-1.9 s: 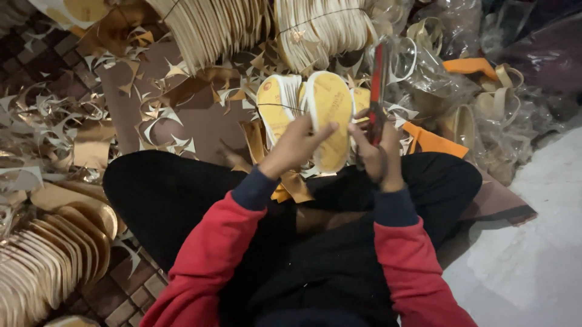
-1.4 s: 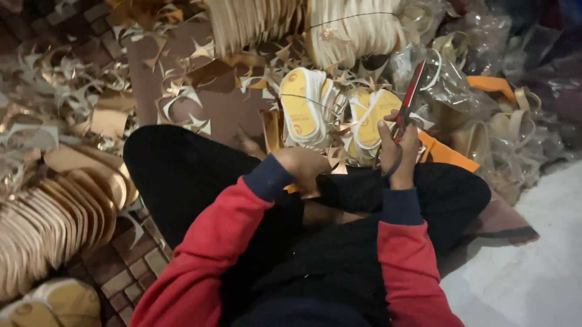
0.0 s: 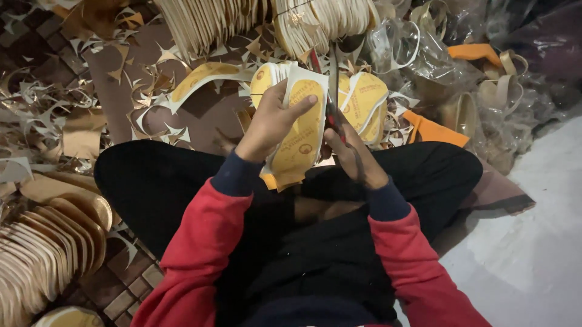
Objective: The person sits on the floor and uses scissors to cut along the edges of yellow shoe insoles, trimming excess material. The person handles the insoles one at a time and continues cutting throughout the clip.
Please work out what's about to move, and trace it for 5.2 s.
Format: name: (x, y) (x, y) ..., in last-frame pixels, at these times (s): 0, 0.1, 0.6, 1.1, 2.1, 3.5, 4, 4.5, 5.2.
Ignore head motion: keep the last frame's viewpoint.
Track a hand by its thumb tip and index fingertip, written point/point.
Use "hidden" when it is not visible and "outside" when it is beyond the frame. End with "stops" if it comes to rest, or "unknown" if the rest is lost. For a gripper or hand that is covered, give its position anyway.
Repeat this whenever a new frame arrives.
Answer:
red-handled scissors: (334, 116) (335, 117) (338, 117) (334, 123) (333, 117) (340, 117) (345, 122) (341, 122) (346, 123)
yellow insole with white edge: (299, 125) (299, 120) (297, 116) (298, 121) (263, 61) (283, 69) (300, 77) (297, 73) (306, 77)
left hand: (320, 95)/(314, 84) (313, 90)/(305, 80) (310, 86)/(305, 80) (314, 88)/(312, 81) (295, 64)/(280, 47) (293, 64)/(293, 63) (321, 88)/(314, 84) (300, 70)/(293, 46) (312, 78)/(303, 62)
right hand: (324, 130)/(313, 111) (332, 133)/(315, 125) (353, 137)/(314, 122) (321, 139)/(311, 126) (321, 133)/(324, 154) (342, 134)/(341, 153) (339, 129)/(337, 148) (338, 140)/(339, 148) (340, 136)/(322, 127)

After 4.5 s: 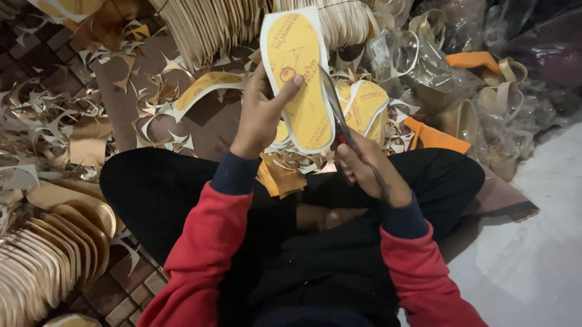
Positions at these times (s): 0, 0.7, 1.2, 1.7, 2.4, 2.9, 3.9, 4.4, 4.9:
red-handled scissors: (341, 129) (346, 131) (349, 120) (339, 124) (336, 115) (334, 119) (375, 99) (336, 125) (333, 120)
yellow insole with white edge: (297, 82) (311, 84) (320, 92) (308, 112) (307, 121) (307, 123) (319, 120) (277, 53) (280, 72)
left hand: (300, 80)/(294, 56) (312, 87)/(303, 71) (320, 94)/(310, 78) (300, 78)/(300, 83) (315, 83)/(309, 86) (309, 91)/(304, 82) (321, 116)/(316, 96) (304, 77)/(294, 66) (316, 84)/(307, 78)
right hand: (337, 147)/(339, 154) (340, 143)/(322, 135) (343, 129)/(322, 138) (333, 133)/(321, 147) (333, 123)/(320, 147) (328, 125)/(320, 158) (388, 100)/(360, 118) (323, 141)/(318, 123) (325, 130)/(309, 133)

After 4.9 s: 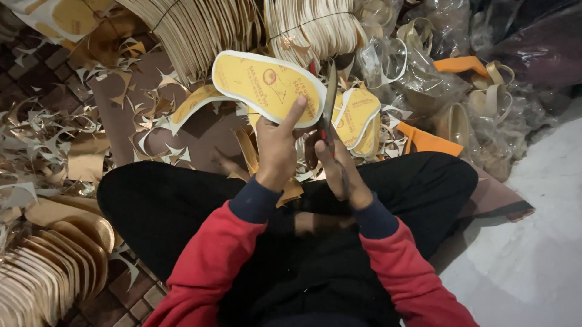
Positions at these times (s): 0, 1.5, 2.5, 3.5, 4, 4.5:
red-handled scissors: (326, 129) (379, 114) (338, 120) (327, 125) (330, 127) (341, 127)
yellow insole with white edge: (268, 87) (343, 110) stops
yellow insole with white edge: hidden hidden (300, 135) (286, 121) (288, 137) (278, 141)
left hand: (307, 95)/(298, 89) (291, 188)/(306, 176) (307, 109)/(311, 115) (304, 96)/(298, 99) (310, 115)/(303, 112) (291, 107)/(306, 93)
right hand: (318, 139)/(303, 142) (357, 119)/(364, 114) (310, 137)/(317, 131) (320, 145)/(308, 131) (335, 136)/(320, 160) (345, 134)/(337, 165)

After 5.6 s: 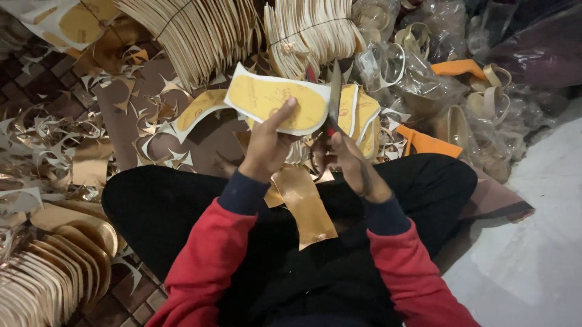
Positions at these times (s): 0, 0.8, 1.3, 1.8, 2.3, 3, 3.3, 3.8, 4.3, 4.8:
red-handled scissors: (331, 125) (346, 122) (325, 130) (327, 126) (332, 133) (323, 141) (323, 128) (324, 128) (355, 116) (379, 113)
yellow insole with white edge: (277, 102) (301, 104) (302, 141) (299, 138) (286, 161) (259, 83) (261, 94) (267, 93) (310, 110) (339, 111)
yellow insole with gold backing: (306, 206) (306, 206) (306, 206) (306, 206) (306, 206) (306, 206) (306, 206) (306, 206) (306, 206) (325, 204)
left hand: (295, 99)/(291, 92) (315, 111)/(305, 109) (310, 111)/(295, 92) (309, 110)/(303, 101) (312, 138)/(311, 129) (291, 91)/(283, 83) (299, 93)/(294, 89) (297, 96)/(291, 93) (333, 139)/(326, 133) (321, 212)/(323, 198)
right hand: (334, 130)/(313, 153) (324, 142)/(330, 132) (312, 133)/(303, 120) (329, 134)/(312, 145) (342, 142)/(333, 164) (319, 161)/(304, 150) (325, 140)/(305, 148) (331, 136)/(313, 158) (335, 127)/(338, 125) (362, 114)/(369, 114)

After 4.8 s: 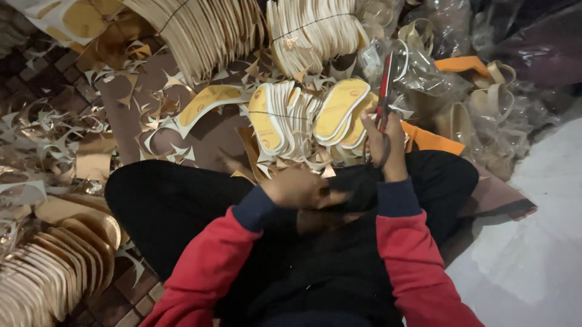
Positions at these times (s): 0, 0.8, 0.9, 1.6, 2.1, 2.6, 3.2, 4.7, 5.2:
red-handled scissors: (382, 109) (323, 127) (323, 125) (330, 127) (340, 114) (394, 104) (316, 139) (335, 125) (342, 125)
yellow insole with gold backing: (327, 198) (290, 130) (291, 133) (290, 148) (302, 141) (294, 60) (244, 76) (277, 87) (285, 87)
left hand: (323, 207)/(325, 193) (292, 83)/(292, 96) (300, 93)/(296, 97) (315, 123)/(304, 123) (320, 115)/(308, 107) (247, 74)/(241, 65) (285, 77)/(275, 72) (312, 105)/(303, 96) (319, 111)/(311, 100)
right hand: (365, 109)/(372, 110) (322, 139)/(313, 144) (318, 137)/(311, 140) (328, 139)/(323, 148) (321, 128)/(322, 124) (375, 104)/(370, 112) (307, 148)/(306, 159) (338, 138)/(333, 155) (347, 133)/(338, 153)

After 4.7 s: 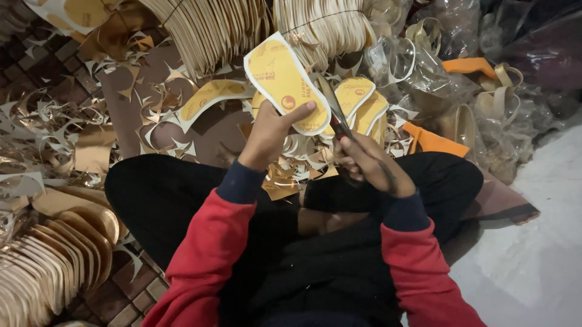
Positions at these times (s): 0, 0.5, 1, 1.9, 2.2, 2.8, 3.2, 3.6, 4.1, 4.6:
red-handled scissors: (340, 125) (346, 126) (338, 133) (340, 119) (346, 118) (332, 127) (333, 120) (339, 124) (365, 113) (357, 118)
yellow insole with gold backing: (286, 85) (291, 85) (288, 106) (306, 127) (305, 133) (265, 99) (273, 91) (282, 94) (325, 110) (327, 121)
yellow insole on white sheet: (209, 94) (209, 94) (209, 94) (209, 94) (209, 94) (209, 94) (209, 94) (209, 94) (209, 94) (197, 108)
left hand: (318, 104)/(308, 95) (324, 111)/(316, 100) (289, 83)/(288, 83) (324, 115)/(314, 101) (321, 126)/(317, 107) (297, 92)/(289, 74) (292, 88)/(284, 81) (307, 99)/(299, 86) (339, 140)/(323, 141) (214, 113)/(205, 103)
right hand: (342, 138)/(337, 156) (351, 134)/(341, 154) (328, 148)/(325, 150) (342, 120)/(316, 133) (352, 117)/(328, 140) (324, 141)/(326, 156) (334, 129)/(329, 152) (344, 130)/(335, 150) (342, 120)/(349, 118) (340, 124)/(348, 119)

